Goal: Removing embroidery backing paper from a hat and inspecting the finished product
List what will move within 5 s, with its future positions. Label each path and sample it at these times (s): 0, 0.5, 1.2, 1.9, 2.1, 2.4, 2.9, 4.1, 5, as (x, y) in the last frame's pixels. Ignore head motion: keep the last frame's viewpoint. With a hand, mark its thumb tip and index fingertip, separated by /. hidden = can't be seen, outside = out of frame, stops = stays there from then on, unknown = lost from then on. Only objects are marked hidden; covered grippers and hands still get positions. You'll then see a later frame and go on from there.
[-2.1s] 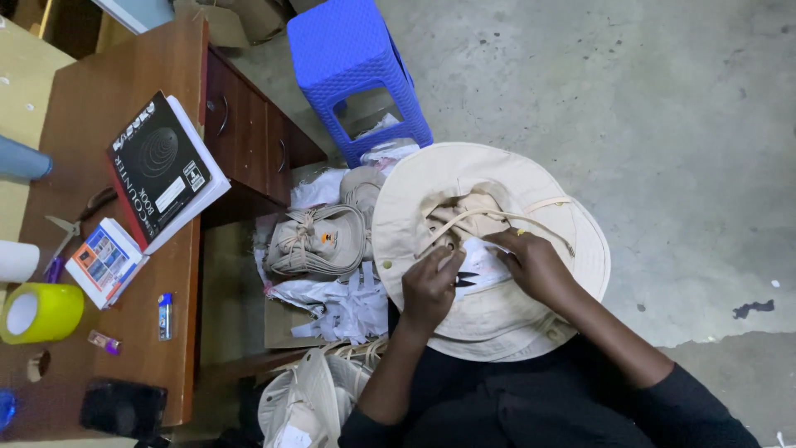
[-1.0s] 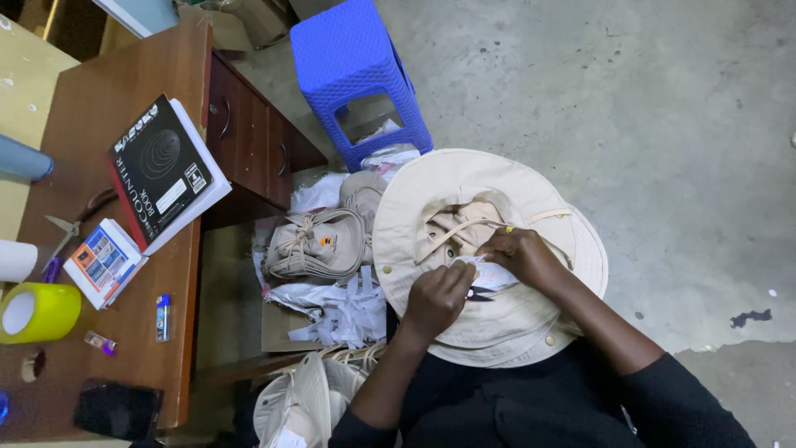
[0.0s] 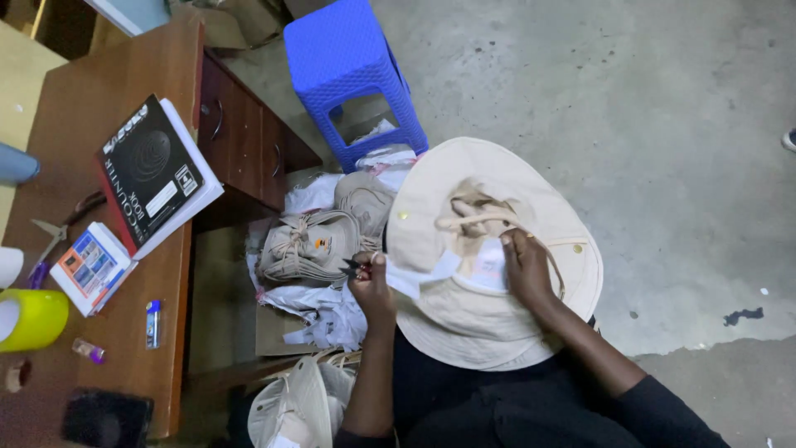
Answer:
small black thread snips: (354, 268) (381, 265) (421, 261) (442, 257) (448, 256) (456, 254) hidden hidden (461, 318)
white backing paper strip: (417, 275) (437, 313) (456, 314) (444, 344) (456, 327) (457, 322) (452, 326) (281, 346) (281, 346)
white backing paper piece: (489, 264) (481, 288) (479, 286) (487, 293) (490, 295) (487, 284) (494, 292) (483, 282) (467, 269)
left hand: (381, 255)/(376, 266) (464, 272)/(460, 269) (451, 261)/(450, 265) (469, 276)/(464, 257) (478, 277)/(466, 264) (480, 263)/(473, 265) (482, 272)/(469, 276) (311, 282)/(312, 285) (467, 309)/(470, 303)
right hand: (507, 236)/(499, 240) (475, 267)/(470, 259) (479, 261)/(478, 261) (483, 268)/(477, 257) (484, 271)/(472, 264) (488, 251)/(485, 252) (491, 258)/(490, 261) (425, 331)/(401, 332) (483, 286)/(475, 283)

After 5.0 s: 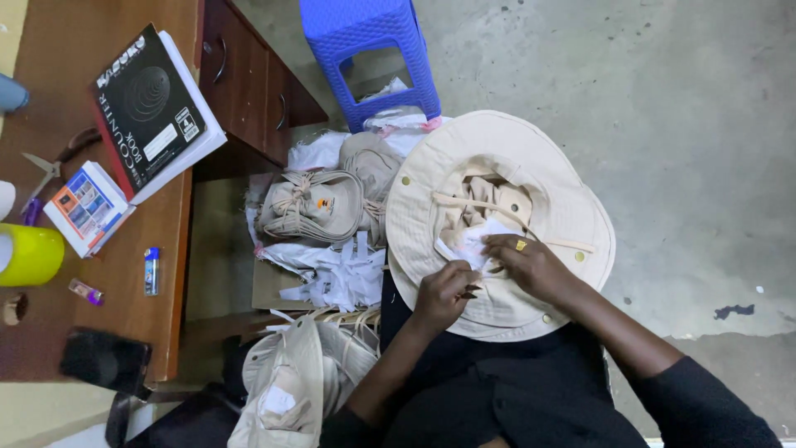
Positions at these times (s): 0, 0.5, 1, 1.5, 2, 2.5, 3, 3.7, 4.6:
beige bucket hat: (493, 221) (506, 222) (491, 235) (498, 233) (500, 234) (506, 232) (498, 237) (332, 386) (326, 354)
small black thread snips: (468, 291) (482, 297) (485, 319) (488, 261) (472, 241) (468, 251) (475, 254) (352, 395) (427, 280)
white backing paper piece: (479, 243) (477, 249) (591, 176) hidden hidden hidden (567, 294) (512, 256) (447, 294)
left hand: (475, 283)/(478, 277) (484, 285)/(489, 280) (491, 307)/(495, 306) (499, 273)/(495, 247) (502, 248)/(493, 246) (489, 248)/(482, 250) (494, 284)/(482, 240) (354, 425)/(349, 407) (464, 285)/(460, 271)
right hand: (495, 261)/(486, 258) (487, 266)/(486, 260) (628, 149)/(616, 156) (501, 257)/(498, 246) (502, 246)/(499, 250) (496, 323)/(485, 323) (580, 261)/(570, 278) (511, 236)/(512, 253) (443, 260)/(433, 269)

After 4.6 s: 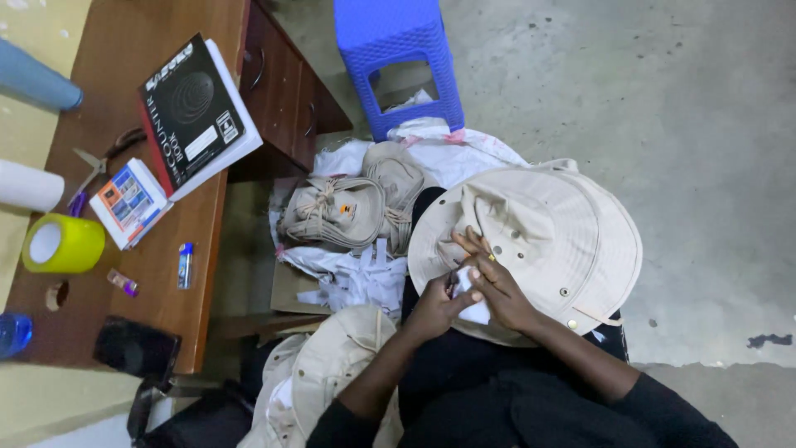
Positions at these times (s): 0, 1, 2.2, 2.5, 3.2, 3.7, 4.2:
beige bucket hat: (516, 249) (522, 254) (540, 236) (547, 255) (537, 253) (542, 259) (547, 263)
small black thread snips: (450, 285) (484, 220) (442, 236) (506, 278) (514, 226) (511, 269) (523, 269)
left hand: (487, 292)/(484, 278) (508, 226)/(495, 213) (456, 224)/(462, 239) (509, 266)/(516, 242) (529, 233)/(510, 205) (512, 276)/(512, 247) (516, 278)/(522, 253)
right hand: (469, 266)/(458, 274) (580, 220)/(593, 214) (543, 210)/(536, 188) (551, 221)/(550, 192) (521, 289)/(532, 251) (549, 313)/(551, 282) (552, 298)/(556, 258)

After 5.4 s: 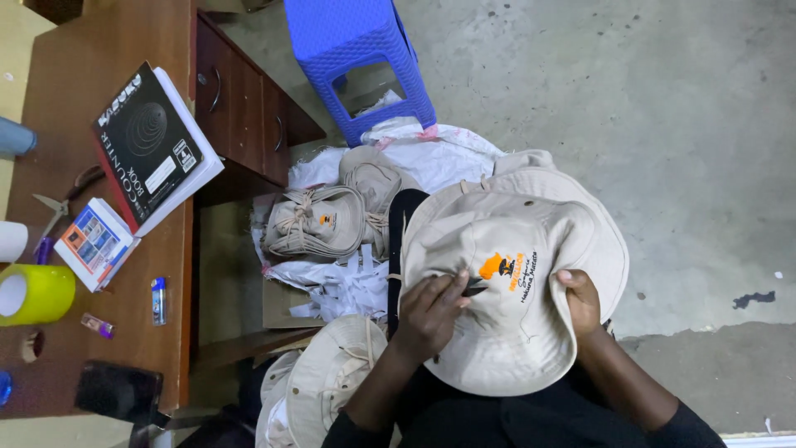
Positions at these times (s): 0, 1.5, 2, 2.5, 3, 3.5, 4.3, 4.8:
small black thread snips: (471, 287) (457, 290) (473, 305) (481, 315) (485, 308) (488, 307) (480, 301) (482, 311)
left hand: (468, 295)/(470, 270) (451, 297)/(448, 272) (460, 315)/(466, 288) (475, 326)/(475, 294) (480, 322)/(477, 290) (479, 322)/(481, 291) (471, 315)/(470, 286) (473, 319)/(476, 292)
right hand: (562, 281)/(523, 269) (544, 296)/(550, 314) (507, 300)/(501, 264) (520, 304)/(521, 311) (520, 300)/(504, 273) (523, 298)/(497, 276) (521, 300)/(498, 278) (523, 302)/(504, 297)

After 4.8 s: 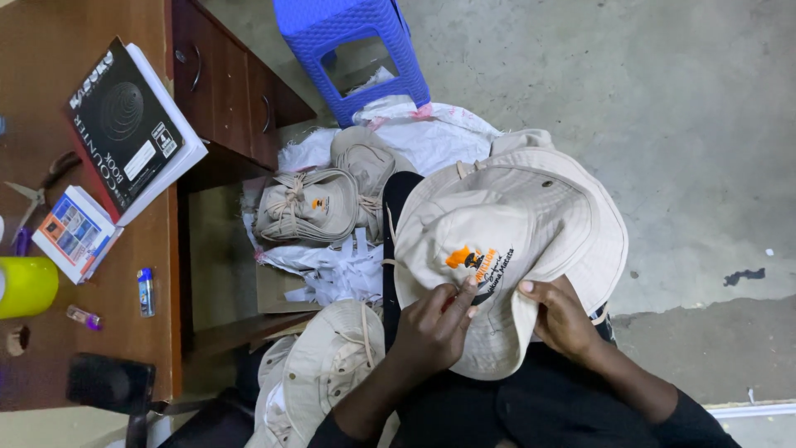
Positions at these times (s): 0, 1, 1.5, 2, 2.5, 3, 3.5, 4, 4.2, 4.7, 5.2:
small black thread snips: (479, 299) (480, 287) (480, 293) (474, 293) (465, 281) (472, 280) (473, 280) (476, 288) (476, 289) (476, 281) (474, 282)
left hand: (469, 306)/(473, 280) (463, 303)/(475, 279) (463, 305)/(472, 278) (465, 301)/(466, 278) (454, 297)/(459, 274) (461, 296)/(463, 275) (449, 301)/(466, 277) (465, 299)/(466, 274) (468, 302)/(469, 273) (446, 297)/(471, 275) (444, 299)/(468, 270)
right hand: (521, 287)/(501, 283) (520, 286)/(497, 264) (521, 285)/(496, 263) (521, 284)/(501, 254) (514, 289)/(524, 296) (513, 287)/(505, 270) (508, 297)/(505, 257) (510, 291)/(499, 254) (510, 289)/(501, 250) (509, 289)/(490, 263) (507, 291)/(488, 266)

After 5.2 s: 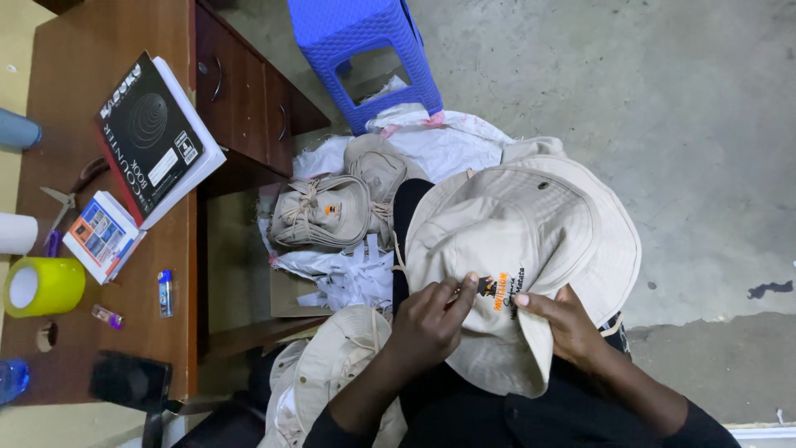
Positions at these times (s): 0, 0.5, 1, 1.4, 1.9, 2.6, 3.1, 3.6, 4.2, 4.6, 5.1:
left hand: (449, 304)/(473, 276) (454, 301)/(475, 279) (460, 299)/(480, 280) (462, 301)/(483, 281) (470, 308)/(480, 286) (464, 302)/(477, 288) (472, 307)/(480, 283) stops
right hand: (512, 297)/(494, 272) (516, 297)/(500, 267) (512, 301)/(509, 250) (509, 305)/(506, 250) (526, 296)/(520, 253) (522, 296)/(518, 249) (513, 305)/(512, 249) (513, 307)/(512, 252) stops

